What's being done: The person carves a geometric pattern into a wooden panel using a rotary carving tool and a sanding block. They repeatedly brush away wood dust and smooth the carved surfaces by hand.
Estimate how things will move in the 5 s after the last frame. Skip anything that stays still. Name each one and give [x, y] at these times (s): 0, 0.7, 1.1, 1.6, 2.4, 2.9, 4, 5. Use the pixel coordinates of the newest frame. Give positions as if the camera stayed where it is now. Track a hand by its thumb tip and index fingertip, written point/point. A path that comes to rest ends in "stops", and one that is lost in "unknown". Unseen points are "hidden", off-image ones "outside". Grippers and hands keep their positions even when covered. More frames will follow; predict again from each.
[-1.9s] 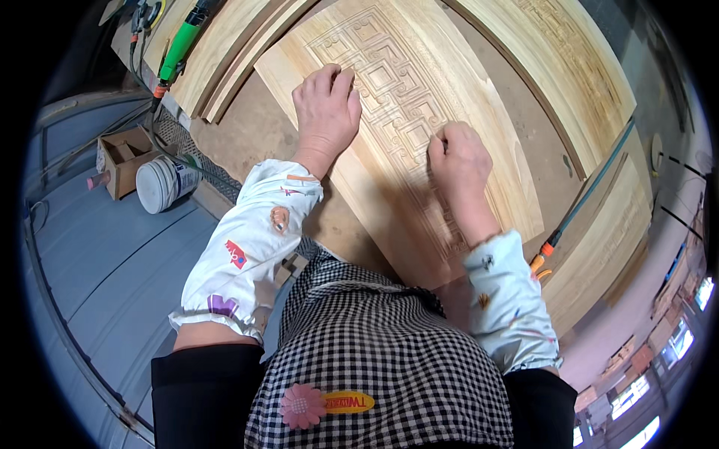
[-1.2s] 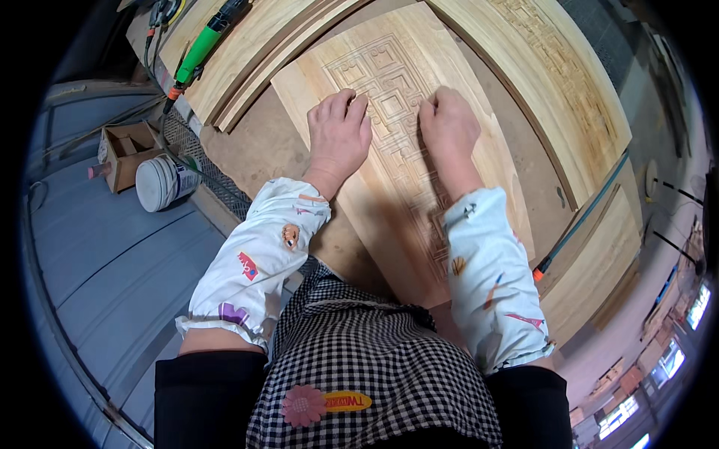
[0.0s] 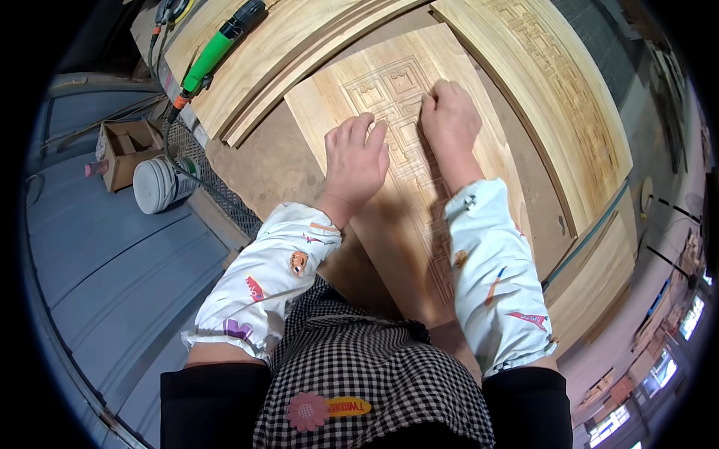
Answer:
folded pale blue sandpaper: [433, 99] [434, 129] [419, 139] [404, 124] [437, 186] [416, 195] [401, 139] [392, 90]
right hand: [433, 102]/[436, 103] [429, 128]/[432, 129] [413, 135]/[419, 138] [404, 127]/[409, 128] [428, 182]/[436, 185] [412, 189]/[417, 193] [393, 140]/[396, 142] [391, 89]/[394, 88]

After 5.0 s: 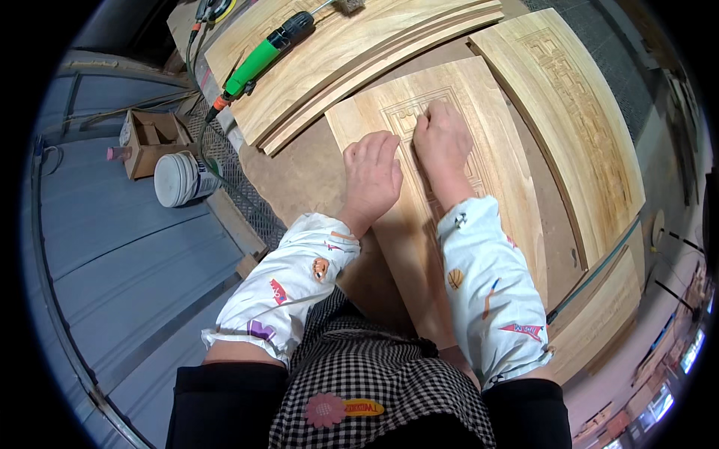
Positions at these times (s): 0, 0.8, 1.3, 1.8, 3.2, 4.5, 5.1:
folded pale blue sandpaper: [426, 117] [427, 104] [407, 131] hidden hidden [463, 249] [461, 261]
left hand: [394, 162]/[396, 137] [394, 163]/[399, 139] [395, 161]/[396, 139] [387, 157]/[381, 137] [386, 145]/[386, 129] stops
right hand: [425, 116]/[428, 115] [427, 103]/[432, 103] [410, 126]/[416, 127] [399, 123]/[403, 118] [438, 203]/[440, 206] [456, 236]/[462, 239] [449, 238]/[450, 243]

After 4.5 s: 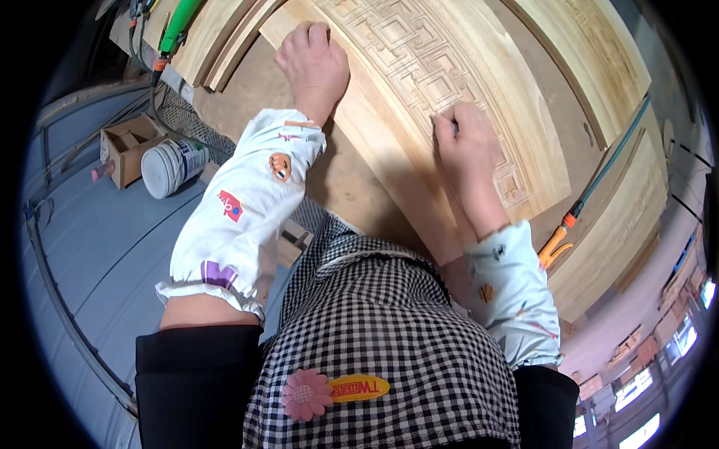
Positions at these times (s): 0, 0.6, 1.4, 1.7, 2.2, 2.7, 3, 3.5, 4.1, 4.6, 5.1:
folded pale blue sandpaper: [452, 127] [453, 143] [454, 164] hidden hidden hidden [496, 196] [502, 186] [530, 159] [535, 170] [510, 141]
right hand: [439, 113]/[446, 116] [430, 117]/[432, 121] [452, 162]/[460, 165] [446, 143]/[448, 148] [469, 163]/[473, 167] [458, 166]/[460, 175] [489, 189]/[494, 196] [498, 176]/[504, 184] [528, 156]/[529, 160] [528, 160]/[529, 165] [500, 128]/[505, 136]

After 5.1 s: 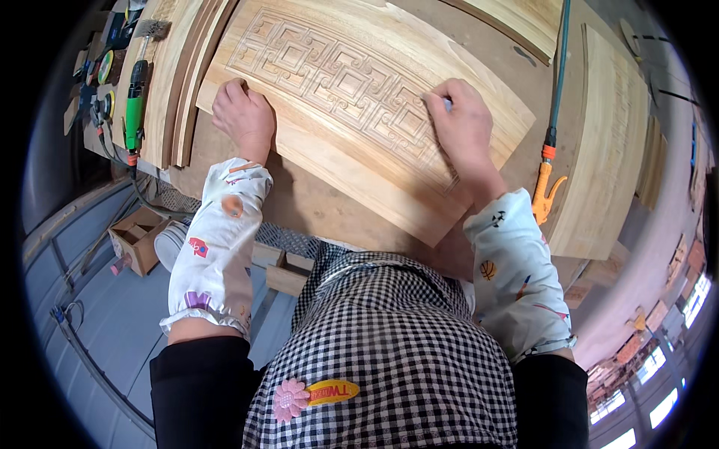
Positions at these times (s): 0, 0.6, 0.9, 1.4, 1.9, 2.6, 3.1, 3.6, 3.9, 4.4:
folded pale blue sandpaper: [446, 103] [485, 165] [445, 179] [431, 166] [463, 161] [479, 157] [488, 140] [497, 187] [454, 222] [293, 161]
left hand: [249, 88]/[242, 80] [245, 84]/[238, 77] [243, 84]/[235, 74] [244, 83]/[236, 75] [242, 86]/[236, 77] [241, 87]/[235, 78] [245, 89]/[238, 81] [256, 87]/[248, 79] [269, 82]/[262, 73] [260, 192]/[248, 169]
right hand: [429, 95]/[439, 101] [478, 163]/[485, 163] [444, 177]/[450, 177] [433, 164]/[439, 167] [459, 156]/[463, 156] [476, 146]/[481, 150] [488, 133]/[492, 135] [493, 188]/[498, 182] [451, 215]/[458, 207] [297, 166]/[296, 176]

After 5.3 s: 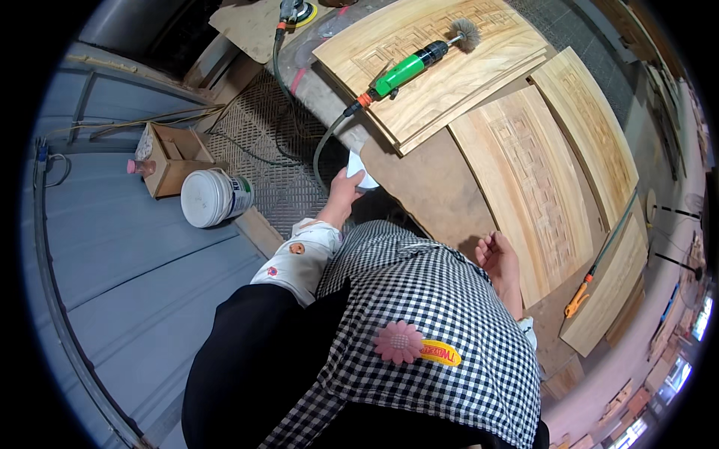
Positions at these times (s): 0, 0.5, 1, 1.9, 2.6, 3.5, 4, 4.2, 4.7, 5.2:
folded pale blue sandpaper: [361, 172] [392, 181] [496, 119] [503, 101] stops
green rotary tool with brush head: [407, 71] [407, 71] [407, 71] [411, 63] [495, 200] [501, 168] [501, 171] [500, 165] [486, 163] [475, 166]
left hand: [361, 171]/[362, 166] [393, 181]/[393, 173] [498, 119]/[489, 109] [389, 85]/[381, 61] [473, 211]/[462, 216] [483, 175]/[471, 184] [481, 179]/[469, 190] [482, 176]/[471, 188] [468, 182]/[458, 189] [460, 185]/[449, 192]
right hand: [497, 232]/[490, 234] [512, 237]/[506, 237] [512, 233]/[506, 233] [524, 275]/[545, 282] [498, 207]/[504, 197] [477, 133]/[475, 140] [478, 136]/[475, 140] [473, 131]/[471, 137] [455, 134]/[456, 140] [444, 140]/[446, 145]

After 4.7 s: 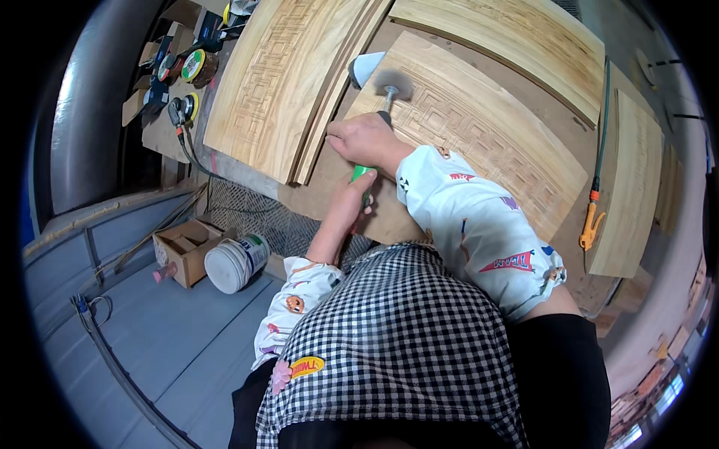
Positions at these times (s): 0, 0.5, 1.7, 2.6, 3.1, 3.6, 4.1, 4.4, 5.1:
green rotary tool with brush head: [370, 149] [362, 159] [366, 152] [403, 161] [421, 167] [394, 179] [406, 201] [407, 213] [426, 210]
left hand: [373, 173]/[373, 183] [367, 181]/[366, 190] [368, 169]/[368, 182] [399, 179]/[398, 194] [415, 184]/[411, 198] [390, 198]/[385, 210] [399, 219]/[399, 227] [404, 232]/[405, 237] [422, 229]/[419, 237]
right hand: [333, 138]/[341, 140] [326, 151]/[335, 151] [329, 142]/[336, 142] [369, 134]/[376, 139] [391, 136]/[393, 136] [358, 158]/[362, 157] [373, 176]/[371, 169] [371, 193]/[366, 181] [396, 192]/[393, 185]

